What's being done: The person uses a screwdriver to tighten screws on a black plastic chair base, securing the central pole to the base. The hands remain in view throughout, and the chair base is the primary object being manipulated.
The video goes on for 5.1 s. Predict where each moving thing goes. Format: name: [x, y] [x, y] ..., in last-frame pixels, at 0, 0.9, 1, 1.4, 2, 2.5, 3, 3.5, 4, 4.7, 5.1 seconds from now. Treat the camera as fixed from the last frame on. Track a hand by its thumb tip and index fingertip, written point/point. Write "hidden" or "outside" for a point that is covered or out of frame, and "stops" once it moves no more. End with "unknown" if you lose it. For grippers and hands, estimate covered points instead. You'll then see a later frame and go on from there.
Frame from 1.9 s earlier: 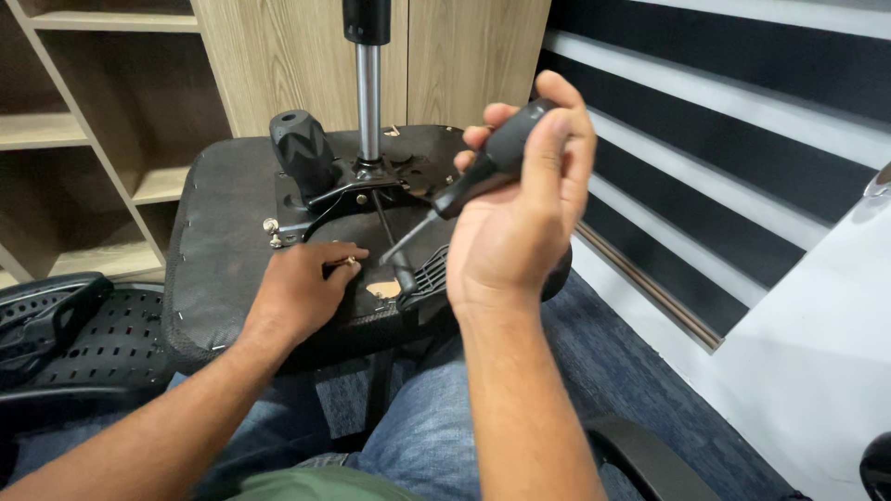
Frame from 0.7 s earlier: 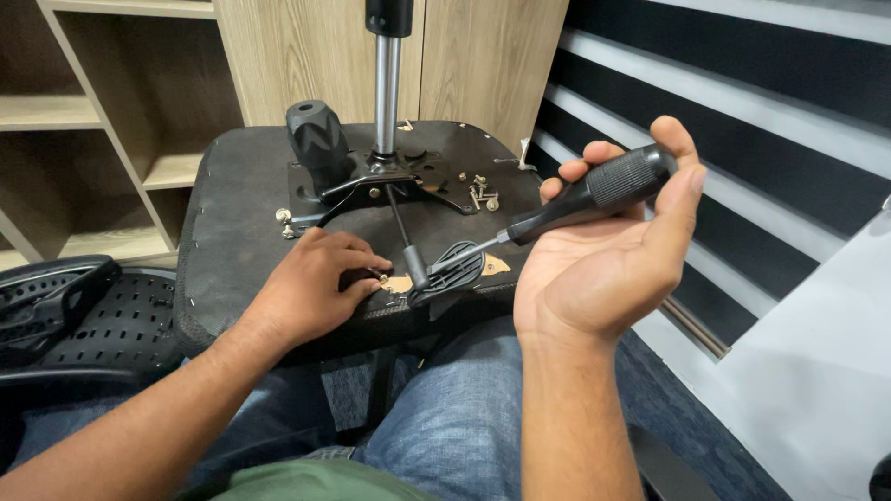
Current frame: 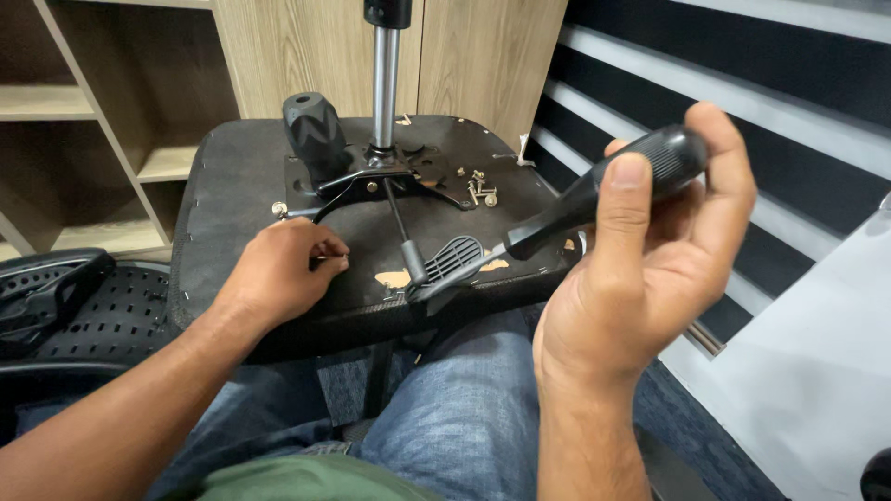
black-handled screwdriver: [574, 212] [392, 224] [392, 228] [426, 225] [464, 210] [430, 171] [421, 155] [416, 147] [408, 154] [403, 150] [395, 166]
small silver screw: [343, 257] [305, 262] [304, 266] [354, 266] [390, 273] [387, 273] [387, 271] [388, 269] [388, 270] [385, 271] [384, 278]
left hand: [344, 265]/[340, 252] [297, 275]/[309, 253] [298, 277]/[309, 259] [350, 255]/[351, 243] [384, 276]/[387, 261] [386, 281]/[390, 265] [387, 281]/[393, 264] [388, 281]/[394, 261] [397, 278]/[398, 268] [403, 265]/[399, 238] [402, 277]/[409, 241]
right hand: [616, 164]/[684, 123] [383, 202]/[432, 149] [386, 199]/[439, 149] [425, 181]/[480, 134] [475, 148]/[534, 109] [427, 108]/[474, 59] [413, 86]/[448, 33] [400, 76]/[442, 23] [386, 92]/[432, 27] [404, 69]/[412, 17] [367, 98]/[388, 38]

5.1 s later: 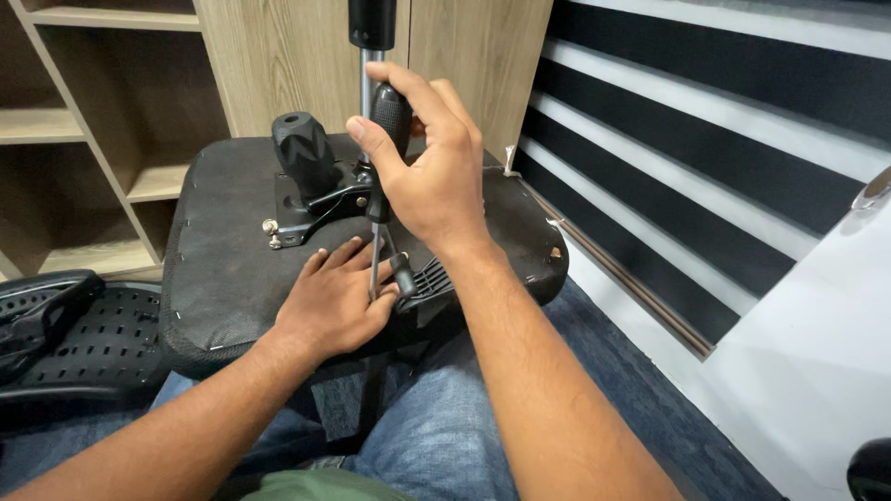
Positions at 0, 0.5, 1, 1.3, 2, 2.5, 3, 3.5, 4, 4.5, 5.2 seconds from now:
black-handled screwdriver: [380, 188] [382, 177] [396, 191] [394, 197] [392, 197] [391, 171] [384, 173] [387, 171] [386, 176] [385, 175] [366, 175]
left hand: [390, 294]/[397, 258] [393, 286]/[370, 267] [370, 308]/[366, 291] [353, 302]/[355, 290] [383, 281]/[381, 286] [388, 303]/[387, 287] [376, 302]/[383, 279] [376, 299]/[371, 286] stops
right hand: [351, 125]/[370, 68] [355, 113]/[377, 54] [367, 140]/[386, 85] [363, 148]/[379, 96] [359, 146]/[375, 92] [357, 117]/[381, 64] [352, 114]/[377, 61] [352, 111]/[377, 57] [351, 119]/[375, 56] [347, 119]/[365, 50] [331, 134]/[332, 51]

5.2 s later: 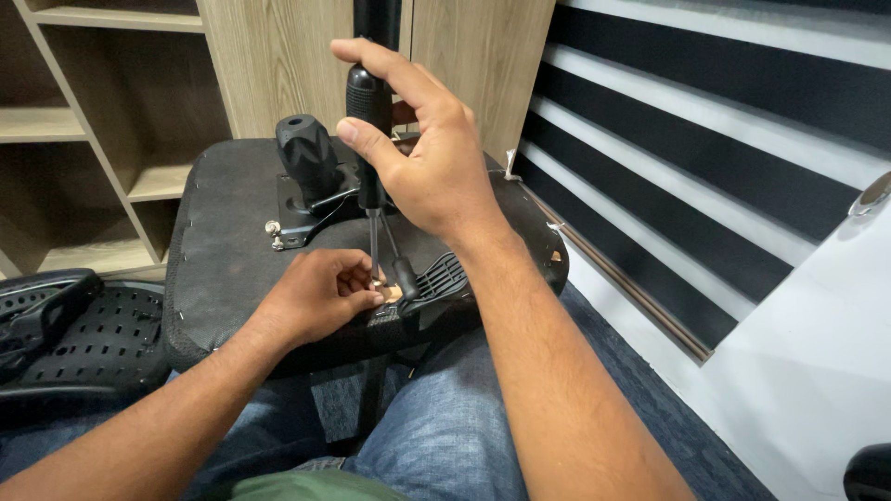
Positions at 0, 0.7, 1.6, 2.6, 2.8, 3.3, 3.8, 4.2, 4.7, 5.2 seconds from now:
left hand: [381, 298]/[375, 288] [381, 291]/[384, 276] [382, 297]/[389, 277] [385, 293]/[389, 277] [386, 294]/[390, 277] [389, 296]/[391, 283] [388, 299]/[391, 284] [390, 292]/[391, 252] [397, 289]/[398, 262] [393, 289]/[396, 261]
right hand: [336, 131]/[337, 48] [336, 120]/[323, 30] [345, 123]/[337, 37] [371, 126]/[367, 39] [362, 128]/[369, 53] [347, 144]/[355, 51] [338, 138]/[355, 54] [345, 126]/[347, 37] [358, 120]/[353, 48] [364, 115]/[355, 39]

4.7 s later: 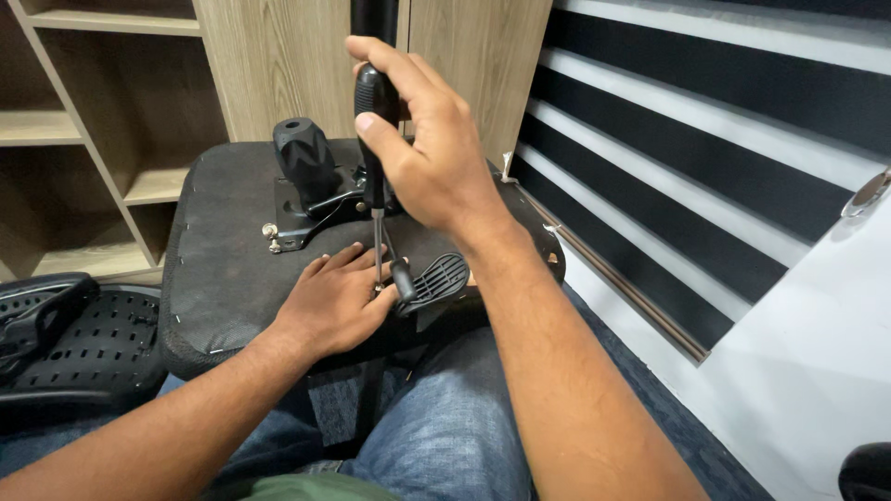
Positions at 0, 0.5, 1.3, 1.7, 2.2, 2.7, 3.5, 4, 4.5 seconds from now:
right hand: [357, 120]/[352, 48] [363, 115]/[355, 40] [345, 113]/[330, 53] [352, 111]/[329, 39] [345, 100]/[333, 36] [351, 91]/[338, 34] [347, 94]/[358, 44] [366, 105]/[371, 52] [364, 102]/[354, 45]

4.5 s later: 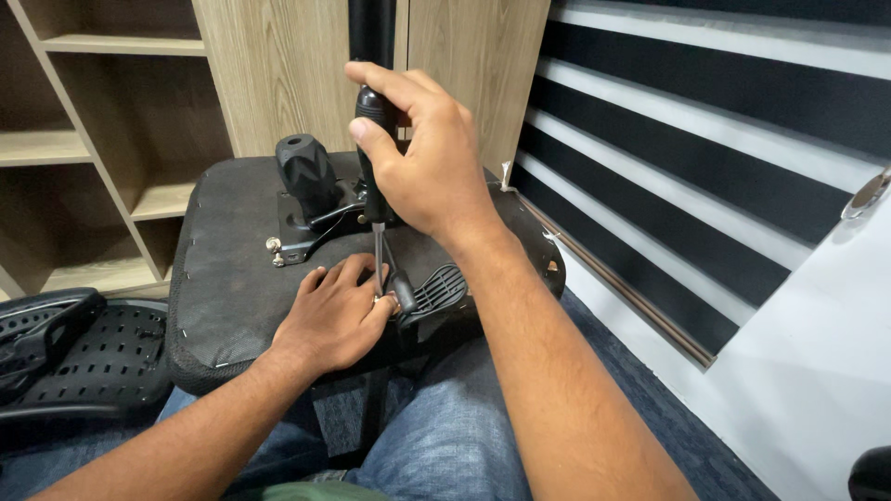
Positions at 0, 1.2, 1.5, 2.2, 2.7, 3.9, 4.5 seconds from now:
right hand: [359, 124]/[348, 70] [350, 132]/[358, 92] [353, 106]/[336, 72] [351, 112]/[356, 78] [347, 122]/[339, 77] [342, 122]/[356, 99] [347, 115]/[358, 87]

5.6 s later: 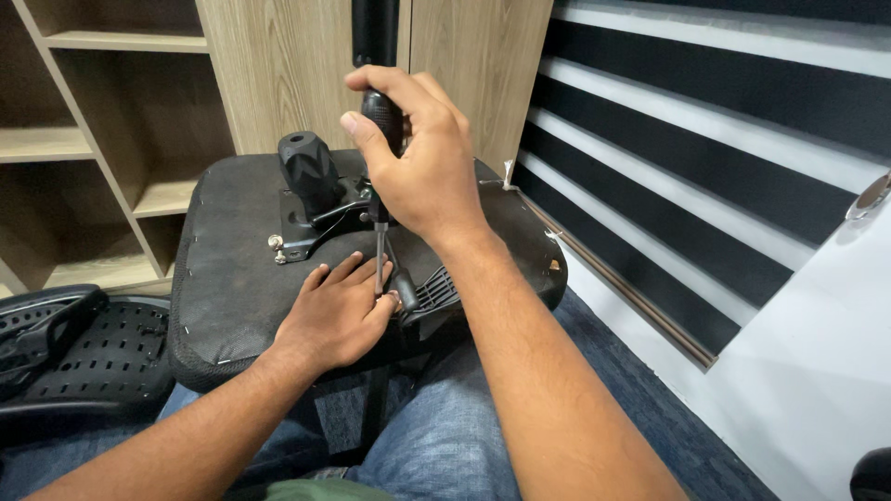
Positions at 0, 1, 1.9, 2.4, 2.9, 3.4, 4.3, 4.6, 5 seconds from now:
black-handled screwdriver: [379, 193] [373, 191] [376, 192] [384, 193] [380, 197] [384, 196] [391, 194] [394, 195] [399, 196]
right hand: [351, 120]/[353, 82] [352, 116]/[345, 62] [356, 109]/[350, 74] [361, 116]/[368, 81] [353, 133]/[370, 87] [360, 127]/[376, 79] [386, 124]/[395, 60] [374, 136]/[390, 87] [384, 131]/[395, 90]

